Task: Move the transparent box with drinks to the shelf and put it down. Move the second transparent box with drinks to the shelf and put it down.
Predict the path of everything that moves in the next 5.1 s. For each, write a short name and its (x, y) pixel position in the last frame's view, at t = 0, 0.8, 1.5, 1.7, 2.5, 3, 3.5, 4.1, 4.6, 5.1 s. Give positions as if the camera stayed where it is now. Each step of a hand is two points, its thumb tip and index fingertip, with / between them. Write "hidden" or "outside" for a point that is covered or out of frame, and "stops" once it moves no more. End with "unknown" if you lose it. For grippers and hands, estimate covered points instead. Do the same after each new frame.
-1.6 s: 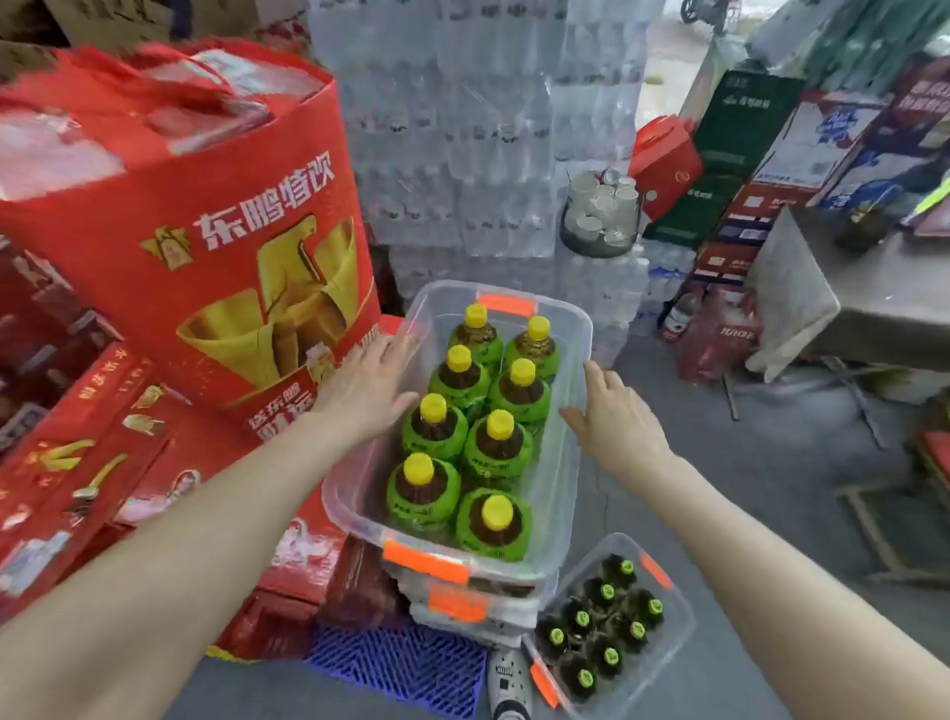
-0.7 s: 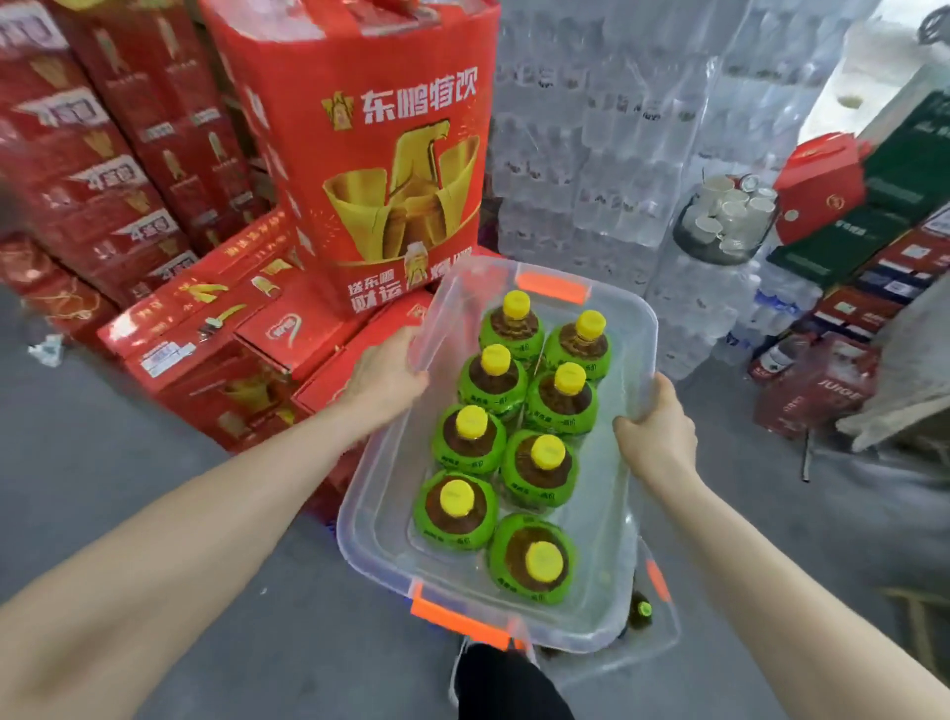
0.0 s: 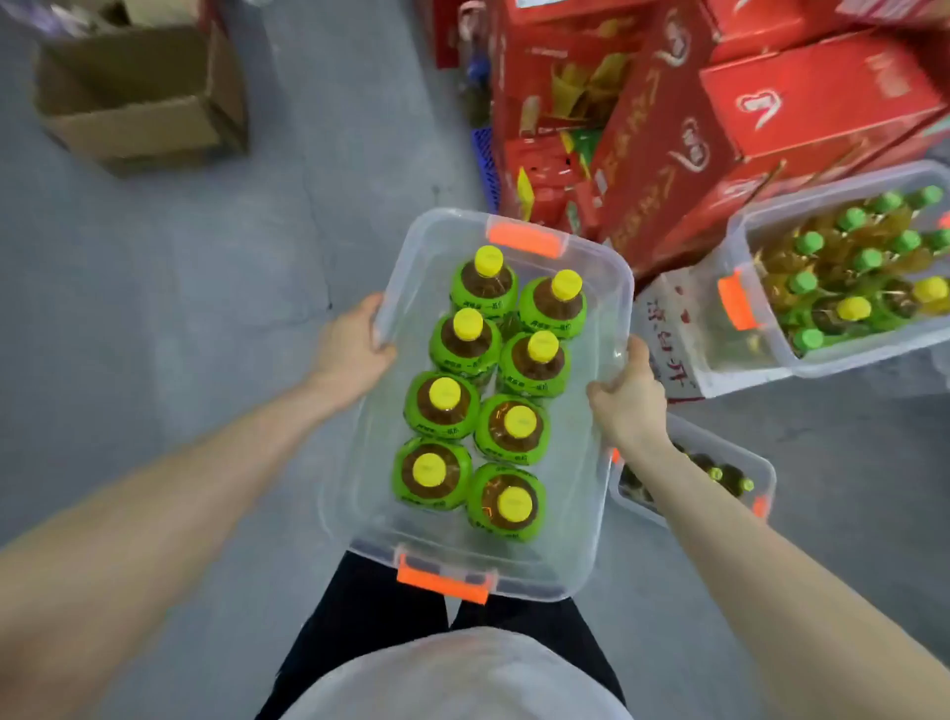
clear box of yellow-capped bottles: (481, 404) (53, 343) outside outside outside outside outside stops
left hand: (393, 346)/(388, 304) outside outside outside outside outside outside outside outside outside
right hand: (597, 388)/(619, 343) (66, 240)/(53, 204) outside outside outside outside outside outside outside outside

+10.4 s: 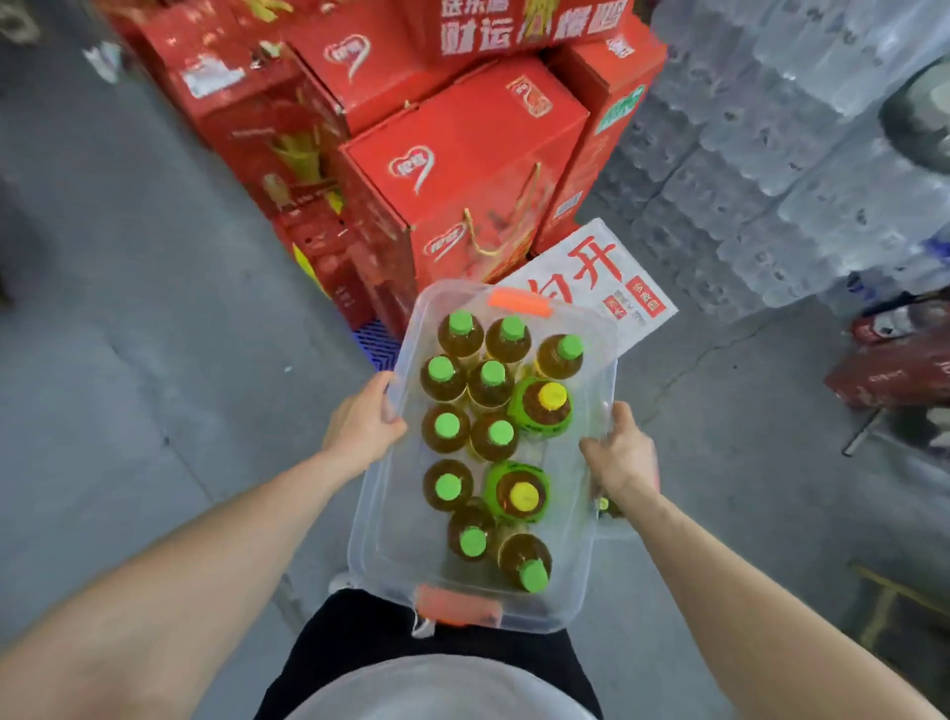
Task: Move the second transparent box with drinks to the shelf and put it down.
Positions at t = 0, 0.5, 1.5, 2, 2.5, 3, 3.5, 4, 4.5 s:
clear box of mixed green- and yellow-capped bottles: (488, 453) (189, 599) outside outside outside outside outside outside outside
green-capped amber drink bottle: (448, 485) (188, 650) outside outside outside outside outside outside outside
green-capped amber drink bottle: (472, 533) (239, 678) outside outside outside outside outside outside outside
left hand: (399, 421)/(396, 381) (35, 665)/(18, 622) outside outside outside outside outside outside outside
right hand: (596, 447)/(601, 425) (265, 517)/(274, 479) outside outside outside outside outside outside outside

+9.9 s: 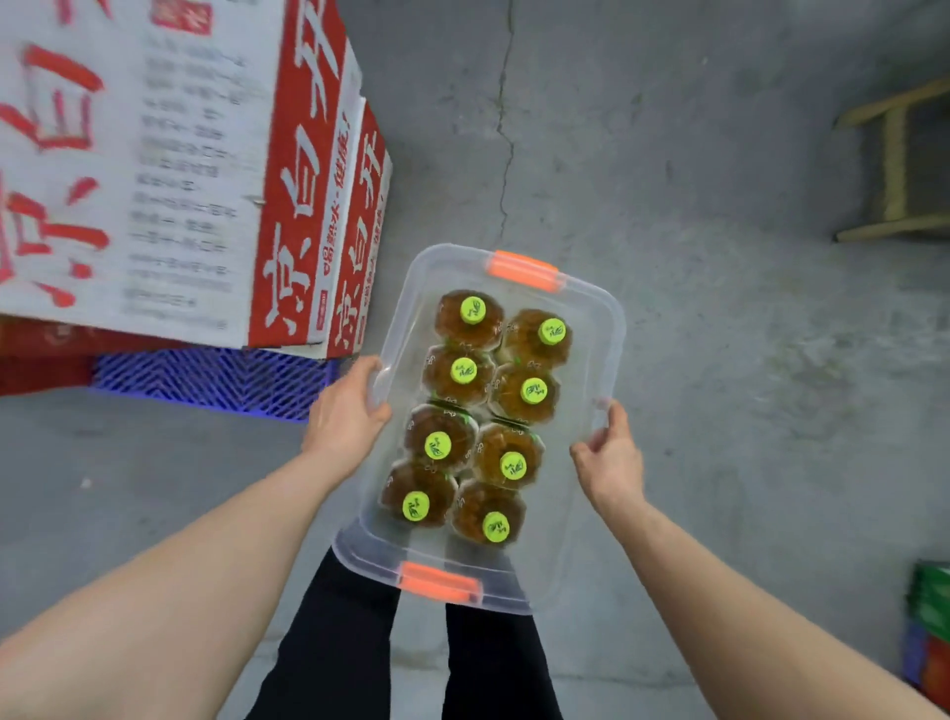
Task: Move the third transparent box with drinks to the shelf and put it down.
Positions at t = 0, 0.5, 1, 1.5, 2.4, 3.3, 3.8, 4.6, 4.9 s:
clear box of lime-capped tea bottles: (481, 428) (351, 589) outside outside outside outside outside outside outside
left hand: (386, 404)/(380, 363) (181, 705)/(157, 650) outside outside outside outside outside outside outside
right hand: (581, 448)/(597, 403) (491, 593)/(483, 514) outside outside outside outside outside outside outside

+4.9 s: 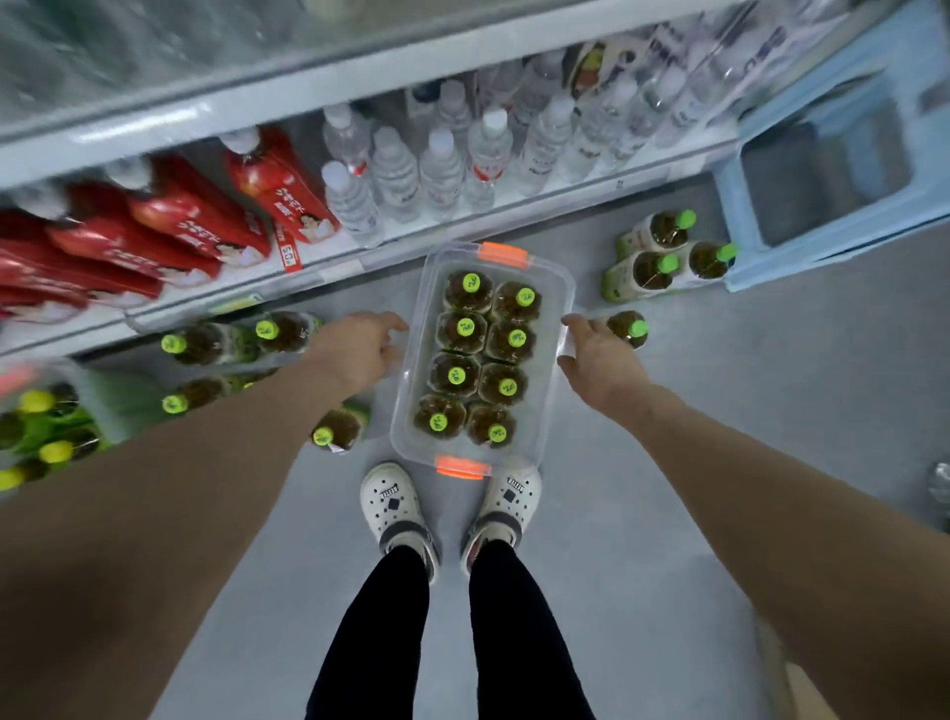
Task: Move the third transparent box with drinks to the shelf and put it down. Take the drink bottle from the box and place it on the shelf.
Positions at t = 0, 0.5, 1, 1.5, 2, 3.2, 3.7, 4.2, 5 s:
right hand: (562, 357)/(567, 318) (426, 279)/outside unknown

